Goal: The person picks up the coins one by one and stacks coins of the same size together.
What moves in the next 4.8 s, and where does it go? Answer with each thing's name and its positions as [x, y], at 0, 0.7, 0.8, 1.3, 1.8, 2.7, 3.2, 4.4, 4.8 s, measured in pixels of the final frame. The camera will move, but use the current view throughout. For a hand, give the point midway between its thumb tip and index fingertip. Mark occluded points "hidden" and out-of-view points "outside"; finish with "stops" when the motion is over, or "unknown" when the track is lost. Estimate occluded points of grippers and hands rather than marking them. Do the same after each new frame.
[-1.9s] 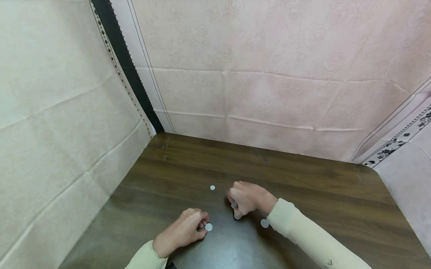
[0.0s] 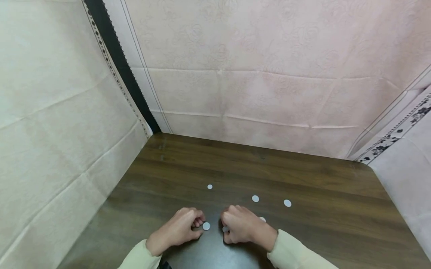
small silver coin: [209, 187] [209, 187] [209, 187] [209, 187] [209, 187] [210, 187] [211, 188] [215, 205] [216, 212]
left hand: [201, 228] [199, 206] [200, 203] [202, 190] [206, 188] [208, 189] [207, 189] [211, 206] [212, 213]

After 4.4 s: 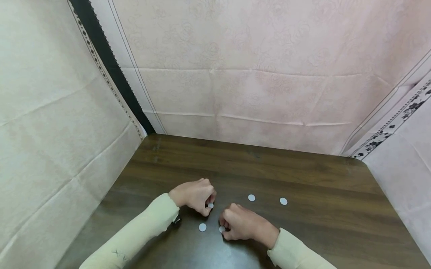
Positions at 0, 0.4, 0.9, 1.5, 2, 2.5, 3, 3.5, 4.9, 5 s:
small silver coin: [211, 205] [212, 213] [214, 221] [217, 225] [220, 227] [221, 228] stops
left hand: [207, 207] [207, 214] [209, 223] [211, 227] [213, 228] [214, 229] stops
right hand: [222, 230] [222, 230] [223, 231] [227, 233] [227, 233] [228, 234] [227, 234] [227, 234] [233, 227] [235, 224]

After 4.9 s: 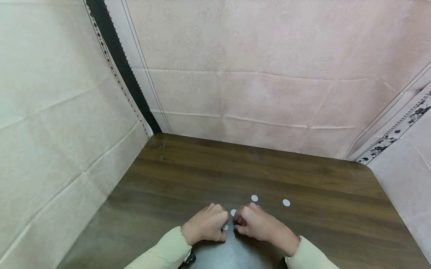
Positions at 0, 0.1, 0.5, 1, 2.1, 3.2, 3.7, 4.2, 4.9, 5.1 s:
large silver coin: [261, 220] [261, 220] [261, 220] [261, 220] [258, 220] [248, 226] [243, 231] stops
left hand: [219, 229] [220, 228] [219, 228] [218, 229] [220, 228] [219, 230] [220, 230] [220, 230] [228, 230] [231, 232]
right hand: [235, 225] [238, 222] [254, 217] [262, 220] [262, 222] [252, 227] [247, 233] [246, 234] [241, 232] [241, 232]

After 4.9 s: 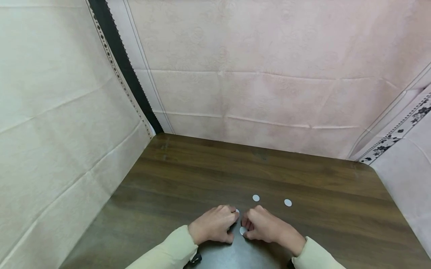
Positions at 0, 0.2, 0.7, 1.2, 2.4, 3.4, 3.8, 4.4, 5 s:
large silver coin: [236, 211] [236, 211] hidden hidden hidden [243, 213] [246, 214] [248, 216] [250, 220]
left hand: [230, 230] [232, 231] [237, 232] stops
right hand: [243, 231] [243, 231] [244, 234] [245, 233] [232, 215] [243, 215] [246, 217] [248, 218] [249, 222]

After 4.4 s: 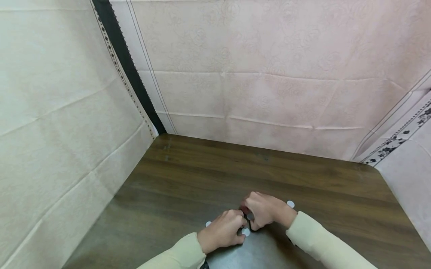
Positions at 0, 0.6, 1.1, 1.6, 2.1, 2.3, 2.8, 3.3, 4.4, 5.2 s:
large silver coin: [251, 217] [252, 221] [253, 227] [252, 230] [250, 231] [250, 231] [249, 231] [248, 231] stops
right hand: [250, 219] [251, 224] [253, 229] [251, 233] stops

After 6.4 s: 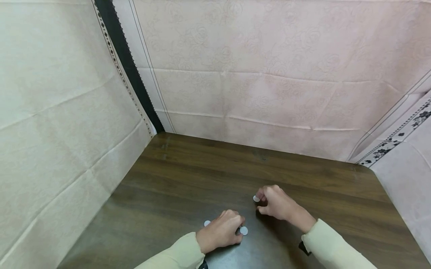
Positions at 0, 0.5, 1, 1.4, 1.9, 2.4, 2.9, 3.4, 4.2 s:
large silver coin: [257, 198] [257, 198] [256, 198] [256, 198] [256, 199] [259, 201] [260, 210] [261, 221] [261, 232]
right hand: [256, 204] [256, 199] [257, 200] [256, 201] [259, 201] [261, 204] [263, 213] [263, 224] [266, 232]

